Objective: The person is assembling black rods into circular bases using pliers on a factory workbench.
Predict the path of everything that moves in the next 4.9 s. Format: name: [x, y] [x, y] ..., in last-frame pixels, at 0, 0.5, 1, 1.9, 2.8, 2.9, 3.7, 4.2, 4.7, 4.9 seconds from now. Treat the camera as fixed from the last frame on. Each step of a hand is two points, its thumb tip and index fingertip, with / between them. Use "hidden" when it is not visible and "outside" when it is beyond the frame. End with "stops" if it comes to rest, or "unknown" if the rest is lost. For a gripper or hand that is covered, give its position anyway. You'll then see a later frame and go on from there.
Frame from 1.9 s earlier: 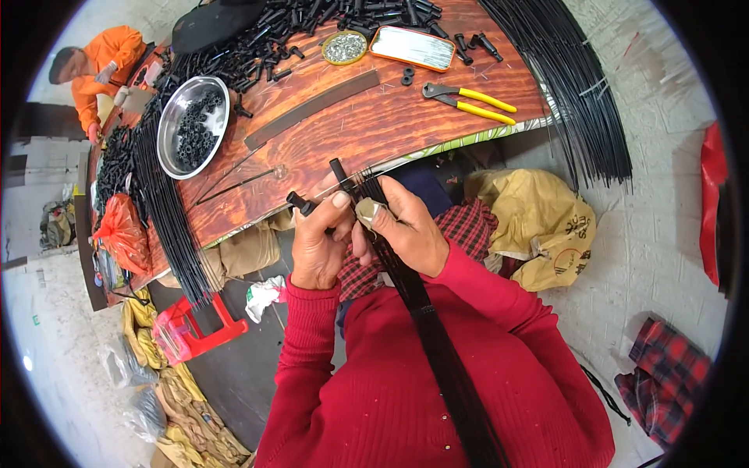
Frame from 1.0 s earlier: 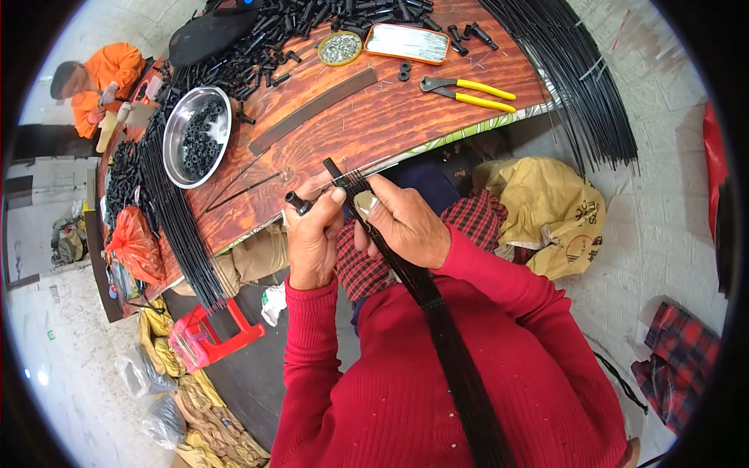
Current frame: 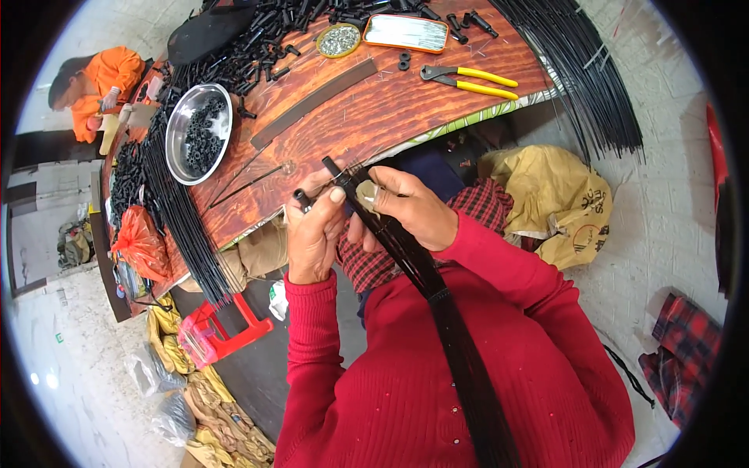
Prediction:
black plastic runner sleeve: [304, 200] [311, 179] [309, 178] [300, 146] [314, 150] [314, 149] [318, 148] [317, 154] stops
left hand: [337, 190]/[339, 167] [336, 183]/[336, 163] [346, 180]/[347, 163] [290, 139]/[310, 113] [301, 145]/[320, 124] [302, 145]/[321, 122] [318, 151]/[322, 123] [312, 158]/[321, 128] [315, 178]/[312, 130] [319, 176]/[311, 127]
right hand: [362, 186]/[349, 201] [364, 182]/[341, 185] [370, 176]/[347, 182] [354, 182]/[337, 186] [353, 182]/[338, 185] [354, 181]/[337, 184] [357, 178]/[340, 183] [352, 184]/[336, 187] stops

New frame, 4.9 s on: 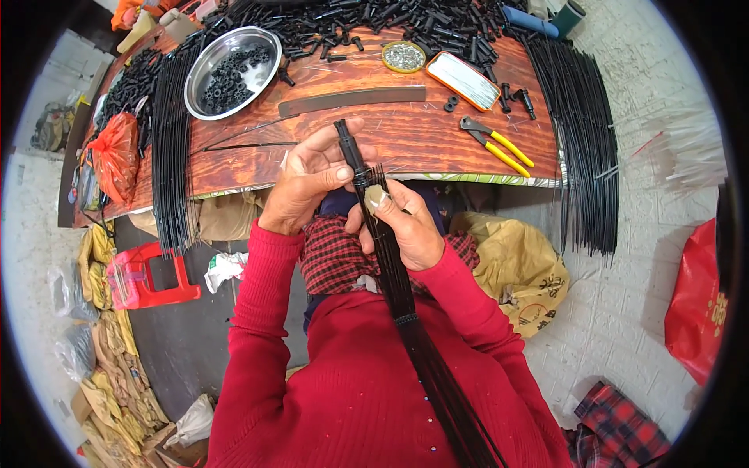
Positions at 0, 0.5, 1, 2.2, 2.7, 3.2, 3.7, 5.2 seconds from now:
bundle of black umbrella ribs: [404, 312] [407, 314] [404, 303] [361, 135] [360, 140] [370, 166] [368, 167] [365, 176]
black plastic runner sleeve: [350, 147] [352, 152] [376, 138] [372, 54] [367, 60] [357, 71] [357, 78] [351, 84]
left hand: [353, 169]/[356, 122] [350, 175]/[357, 131] [360, 148]/[364, 126] [362, 84]/[366, 77] [371, 91]/[369, 83] [358, 104]/[357, 88] [355, 106]/[355, 88] [365, 123]/[364, 92]
right hand: [375, 191]/[354, 188] [378, 196]/[356, 190] [394, 179]/[381, 174] [373, 102]/[384, 77] [363, 112]/[383, 77] [378, 126]/[380, 120] [378, 122]/[370, 123] [369, 141]/[371, 142]

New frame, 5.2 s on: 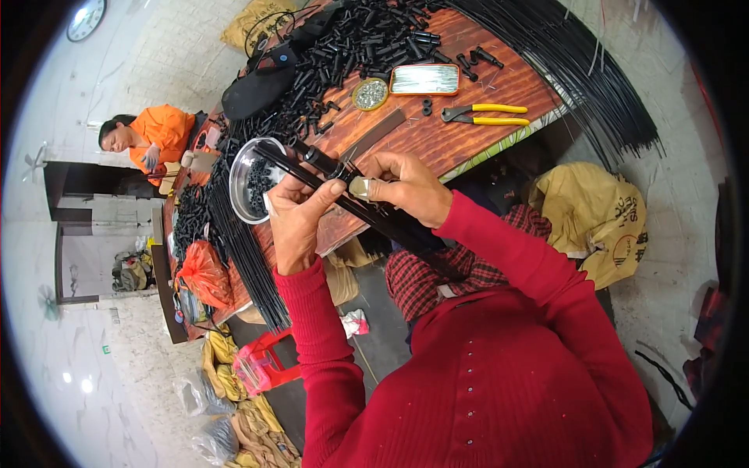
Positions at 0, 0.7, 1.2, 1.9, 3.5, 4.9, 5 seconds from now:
bundle of black umbrella ribs: [369, 214] [369, 221] [370, 223] [364, 229] [351, 224] stops
left hand: [341, 181]/[330, 159] [344, 192]/[330, 167] [342, 194]/[321, 155] [344, 194]/[333, 169] [314, 175]/[319, 167] [329, 185]/[323, 167] [330, 187]/[324, 170]
right hand: [358, 188]/[364, 186] [356, 197]/[360, 192] [357, 202]/[363, 195] [356, 204]/[366, 199] [357, 199]/[360, 189] [344, 200]/[364, 193] [343, 200]/[364, 193]

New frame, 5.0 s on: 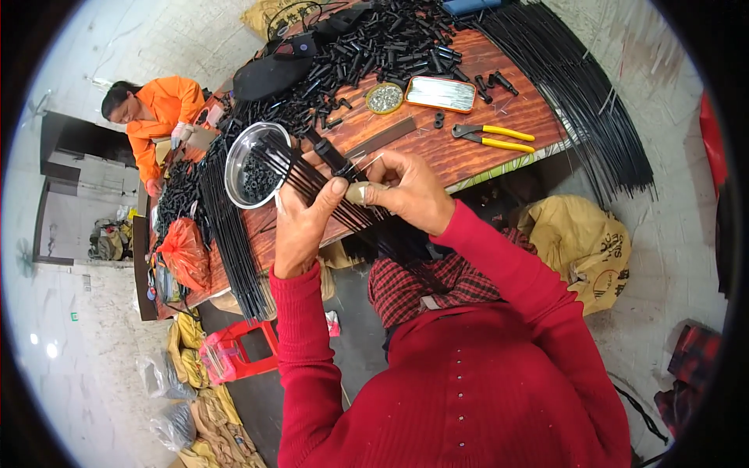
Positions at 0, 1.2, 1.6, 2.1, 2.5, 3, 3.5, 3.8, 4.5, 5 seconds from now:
bundle of black umbrella ribs: [360, 218] [360, 222] [356, 225] [359, 233] [356, 237] [343, 231] [340, 234] [339, 239] [346, 227] [345, 221]
black plastic runner sleeve: [329, 153] [324, 153] [316, 163] [319, 167] [310, 169] [297, 174] [300, 174] [307, 174] [313, 169] [313, 167]
left hand: [344, 179]/[338, 162] [340, 180]/[331, 148] [336, 190]/[324, 158] [336, 193]/[328, 156] [342, 198]/[326, 167] [327, 198]/[315, 170] [330, 200]/[316, 171] [336, 202]/[327, 175] [341, 198]/[331, 171] [340, 192]/[329, 167]
right hand: [351, 195]/[372, 192] [344, 198]/[363, 188] [341, 199]/[360, 190] [340, 210]/[348, 184] [345, 218]/[352, 194] [343, 205]/[352, 182] [337, 204]/[354, 180] [342, 202]/[359, 178] [364, 168]/[366, 174] [500, 147]/[507, 133]

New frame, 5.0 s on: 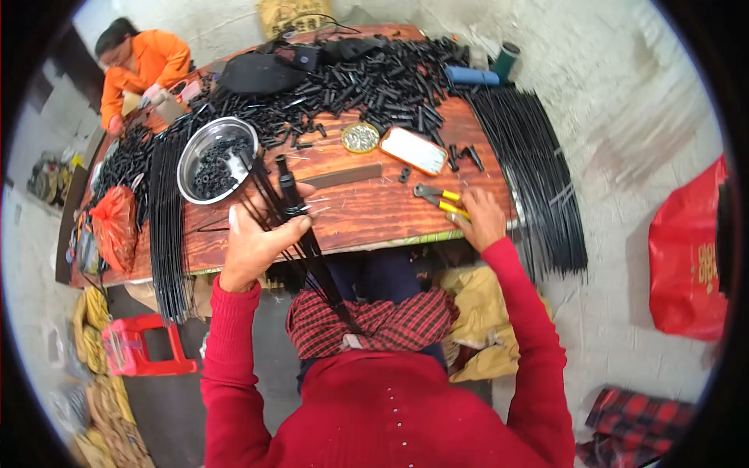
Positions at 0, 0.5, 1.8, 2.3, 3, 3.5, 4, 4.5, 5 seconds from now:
bundle of black umbrella ribs: [304, 249] [307, 256] [303, 269] [291, 268] [294, 273] [289, 270] [274, 270] [271, 272] [274, 264]
black plastic runner sleeve: [289, 186] [303, 183] [306, 207] [294, 210] [294, 221] [292, 225] [277, 226] [270, 228] [251, 214]
yellow-handled pliers: [445, 200] [426, 194] [378, 208] [368, 213] [371, 218] [370, 219] [349, 227] [344, 232] [350, 206]
left hand: [308, 219]/[304, 190] [316, 221]/[318, 191] [315, 253]/[326, 212] [308, 255]/[313, 207] [307, 262]/[309, 228] [304, 270]/[310, 236] [285, 264]/[296, 230] [282, 268]/[290, 232] [268, 243]/[273, 208]
right hand: [454, 215]/[465, 204] [434, 210]/[436, 207] [404, 211]/[414, 192] [394, 214]/[406, 200] [399, 213]/[413, 199] [387, 236]/[393, 204] [357, 236]/[365, 220] [353, 247]/[360, 229] [369, 219]/[374, 205]

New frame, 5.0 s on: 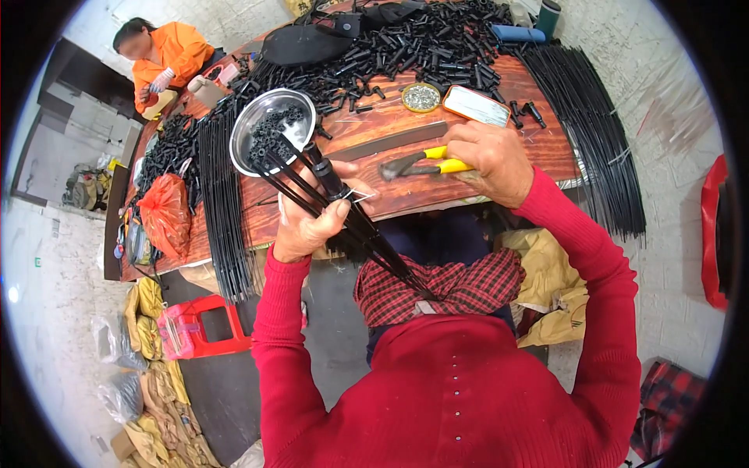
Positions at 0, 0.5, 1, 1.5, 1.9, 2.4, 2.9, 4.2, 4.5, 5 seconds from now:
bundle of black umbrella ribs: [356, 226] [343, 235] [354, 238] [363, 238] [367, 231] [359, 228] [363, 228] [378, 212] [380, 213] [377, 220]
black plastic runner sleeve: [326, 174] [304, 184] [316, 180] [324, 178] [338, 165] [334, 167] [329, 178] [345, 151] [349, 153] [348, 159]
yellow-handled pliers: [429, 161] [474, 157] [481, 161] stops
left hand: [349, 203]/[349, 167] [330, 211]/[328, 172] [340, 210]/[333, 174] [351, 203]/[344, 166] [369, 194]/[360, 153] [355, 193]/[330, 158] [354, 206]/[332, 158] [378, 181]/[358, 135] [376, 190]/[355, 151] [382, 197]/[364, 156]
right hand: [449, 174]/[454, 159] [482, 166]/[492, 152] [365, 228]/[377, 204] [369, 216]/[374, 210] [375, 207]/[373, 196] [381, 217]/[383, 201] [375, 205]/[374, 202] [389, 189]/[386, 186] [391, 192]/[392, 183] [387, 198]/[398, 194]

